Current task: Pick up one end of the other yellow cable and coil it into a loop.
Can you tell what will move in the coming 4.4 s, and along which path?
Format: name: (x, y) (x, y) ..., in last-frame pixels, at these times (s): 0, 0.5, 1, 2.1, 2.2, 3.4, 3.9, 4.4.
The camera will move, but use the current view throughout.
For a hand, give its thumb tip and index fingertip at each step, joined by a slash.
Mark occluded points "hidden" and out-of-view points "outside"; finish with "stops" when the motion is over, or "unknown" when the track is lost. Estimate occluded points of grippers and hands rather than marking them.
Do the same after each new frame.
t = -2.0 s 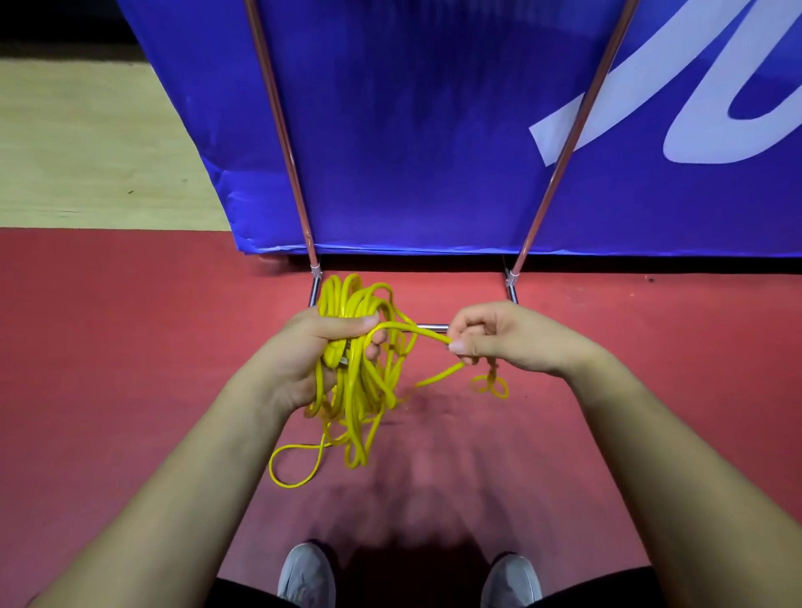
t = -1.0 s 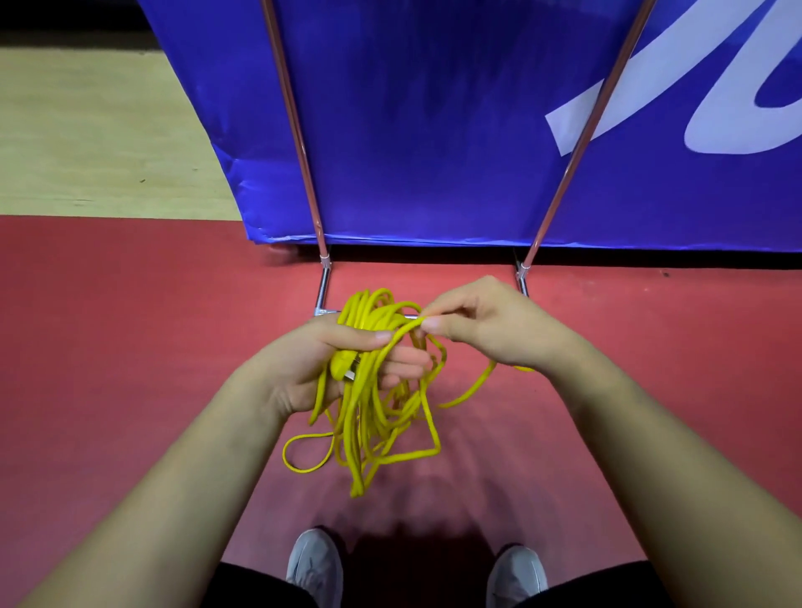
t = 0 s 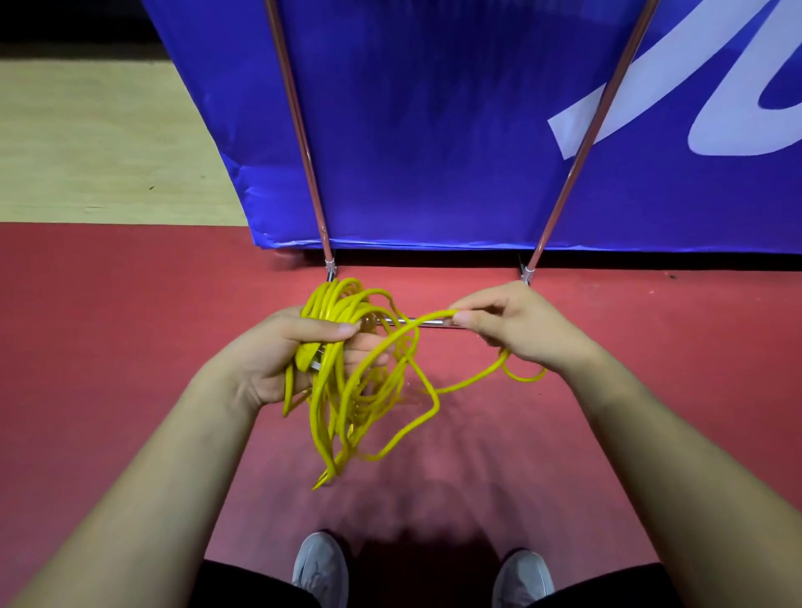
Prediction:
yellow extension cable: (348, 371) (381, 383) (315, 348) (352, 367) (352, 374) (344, 335) stops
left hand: (361, 345)/(378, 334) (409, 348)/(412, 340) (328, 296)/(325, 291) (368, 322)/(366, 315) (370, 341)/(377, 338) (340, 277)/(345, 275) (342, 278)/(343, 279) (363, 292)/(356, 291)
right hand: (457, 316)/(446, 322) (419, 329)/(423, 337) (493, 322)/(471, 314) (438, 337)/(433, 340) (449, 318)/(441, 318) (512, 334)/(507, 336) (495, 347)/(466, 325) (470, 300)/(446, 337)

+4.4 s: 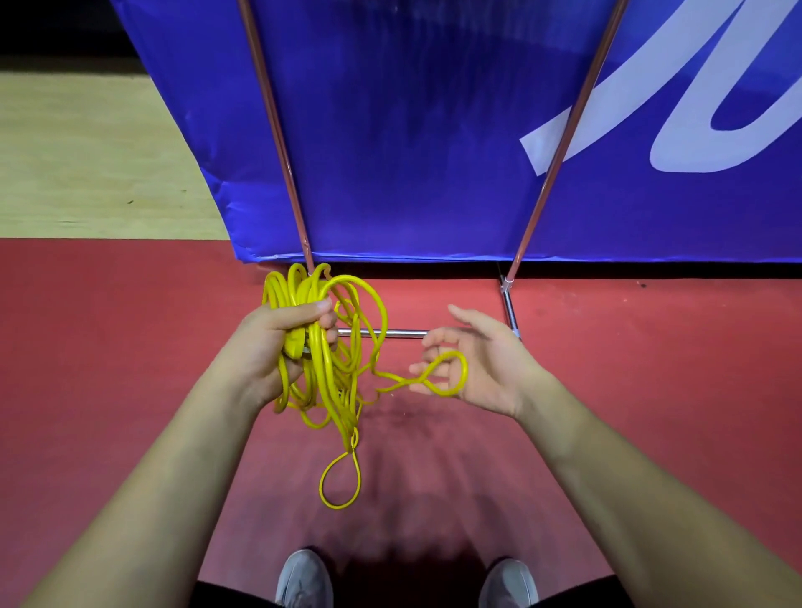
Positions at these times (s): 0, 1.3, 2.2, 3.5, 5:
yellow extension cable: (321, 353) (298, 360) (310, 394) (333, 366) (350, 363)
left hand: (340, 308)/(334, 306) (318, 312)/(320, 314) (301, 337)/(307, 332) (339, 312)/(337, 311) (359, 328)/(353, 320)
right hand: (444, 313)/(422, 349) (476, 320)/(473, 329) (558, 419)/(556, 430) (474, 372)/(474, 368) (524, 355)/(514, 367)

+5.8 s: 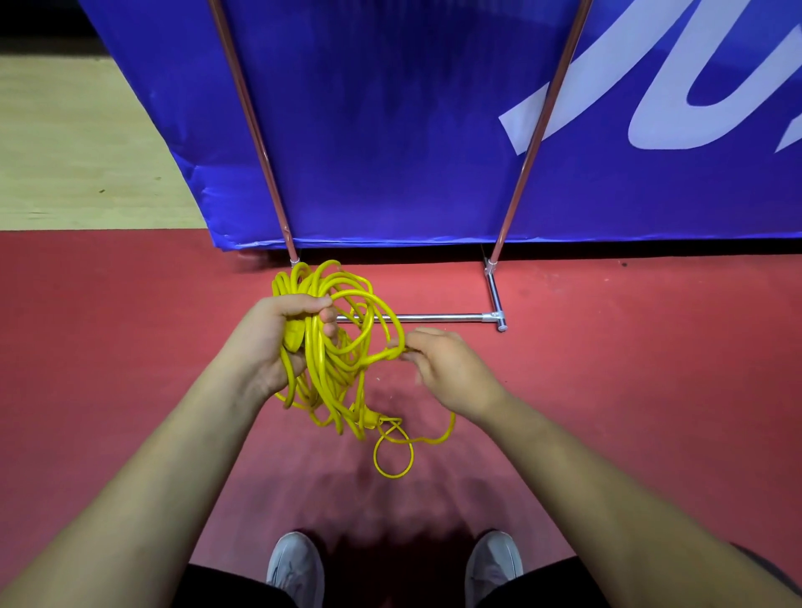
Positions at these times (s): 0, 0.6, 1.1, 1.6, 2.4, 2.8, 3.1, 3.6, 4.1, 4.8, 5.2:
yellow extension cable: (332, 349) (324, 347) (316, 344) (314, 350) (363, 386) (350, 359) (336, 373) (334, 353) (341, 377) (350, 367) (351, 392)
left hand: (333, 304)/(327, 303) (334, 305)/(329, 304) (325, 298)/(323, 300) (329, 306)/(327, 306) (374, 364)/(385, 358) (365, 322)/(362, 316) (360, 343)/(362, 342) (340, 318)/(339, 312) (341, 318)/(362, 342) (361, 339)/(374, 339) (366, 335)/(398, 341)
right hand: (409, 356)/(392, 350) (462, 351)/(454, 367) (392, 377)/(367, 344) (448, 284)/(425, 315) (420, 330)/(417, 341) (421, 338)/(421, 336) (430, 328)/(424, 328) (432, 352)/(438, 360) (414, 335)/(411, 350) (407, 312)/(393, 308) (391, 337)/(402, 358)

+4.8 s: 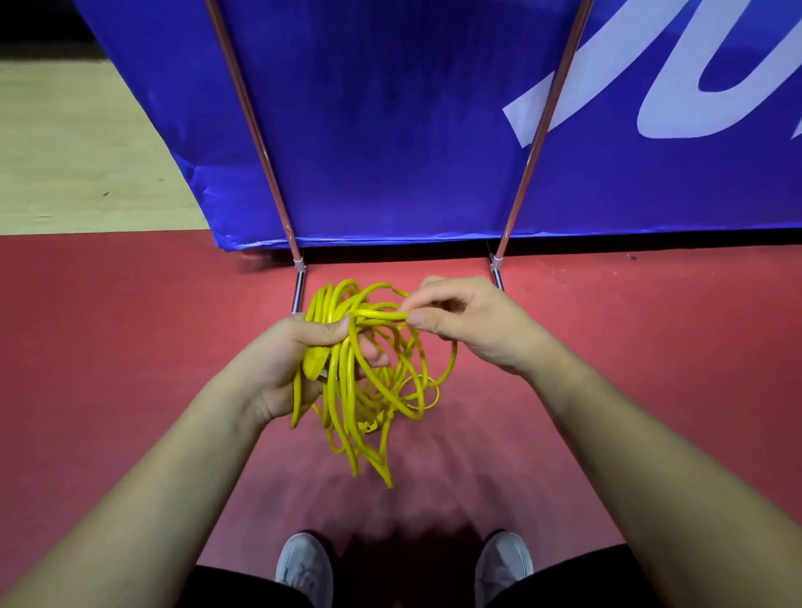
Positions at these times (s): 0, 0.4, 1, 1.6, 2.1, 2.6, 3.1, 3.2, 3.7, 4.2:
yellow extension cable: (352, 370) (353, 396) (343, 357) (329, 357) (356, 366) (372, 384) (364, 388) (361, 388) (362, 388) (331, 408)
left hand: (363, 341)/(377, 340) (368, 336)/(402, 341) (346, 287)/(340, 297) (316, 278)/(323, 283) (377, 336)/(379, 338) (396, 352)/(399, 346) (383, 358)/(383, 351) (376, 353)/(385, 350) (374, 328)/(360, 325) (352, 378)/(355, 371)
right hand: (410, 312)/(396, 308) (394, 337)/(406, 359) (380, 361)/(376, 350) (365, 405)/(391, 415) (399, 297)/(394, 309) (389, 314)/(383, 309) (428, 308)/(414, 306) (417, 313)/(402, 311) (424, 341)/(424, 342) (450, 312)/(450, 324)

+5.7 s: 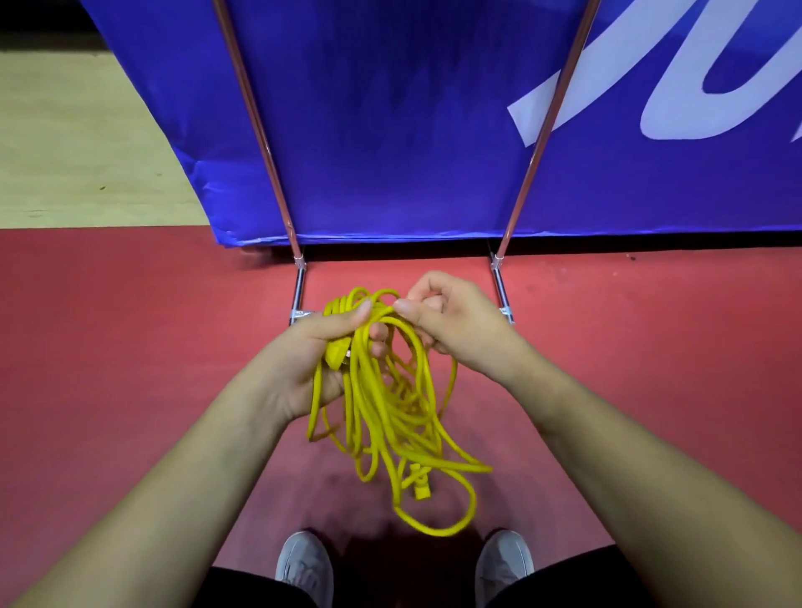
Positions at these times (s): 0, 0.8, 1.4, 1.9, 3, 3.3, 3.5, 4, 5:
yellow extension cable: (378, 394) (325, 372) (352, 381) (361, 389) (361, 402) (364, 365) (335, 341) (280, 321) (363, 370)
left hand: (385, 305)/(393, 316) (330, 319)/(334, 325) (357, 337)/(375, 340) (390, 353)/(385, 354) (393, 364)/(396, 364) (370, 328)/(360, 317) (328, 297)/(323, 290) (317, 304)/(316, 310) (380, 335)/(374, 330)
right hand: (396, 301)/(411, 311) (432, 297)/(417, 315) (409, 326)/(402, 338) (382, 357)/(391, 343) (398, 334)/(388, 332) (426, 330)/(432, 329) (460, 328)/(467, 329) (426, 365)/(425, 376) (421, 365)/(443, 365)

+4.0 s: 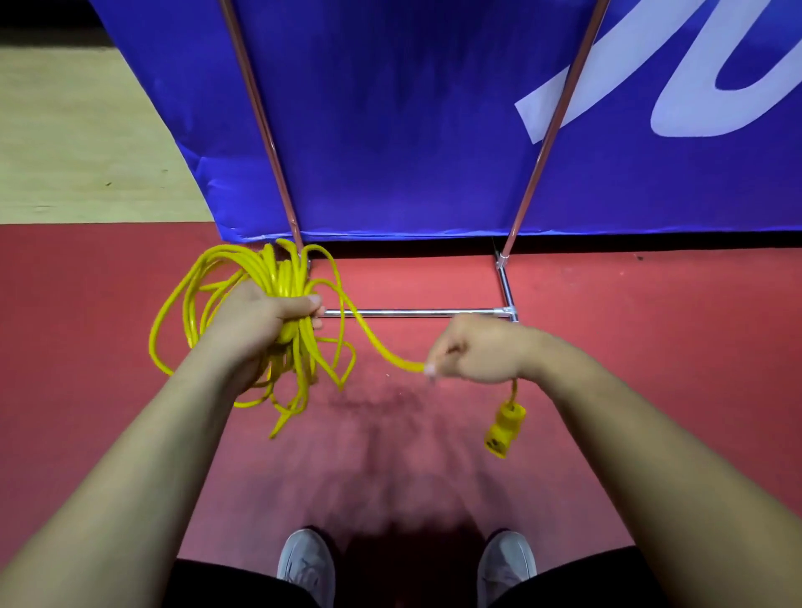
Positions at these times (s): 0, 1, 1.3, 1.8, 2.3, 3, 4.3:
yellow extension cable: (283, 320) (367, 371) (344, 383) (355, 370) (372, 362) (382, 364) (368, 373)
left hand: (321, 302)/(319, 309) (385, 336)/(378, 330) (377, 347)/(380, 348) (372, 385)/(363, 379) (361, 401)/(363, 389) (367, 348)/(355, 343) (371, 350)/(371, 351)
right hand: (430, 365)/(429, 376) (426, 365)/(447, 365) (421, 326)/(403, 317) (441, 334)/(435, 333) (398, 308)/(377, 297) (430, 268)/(414, 269) (395, 327)/(402, 336)

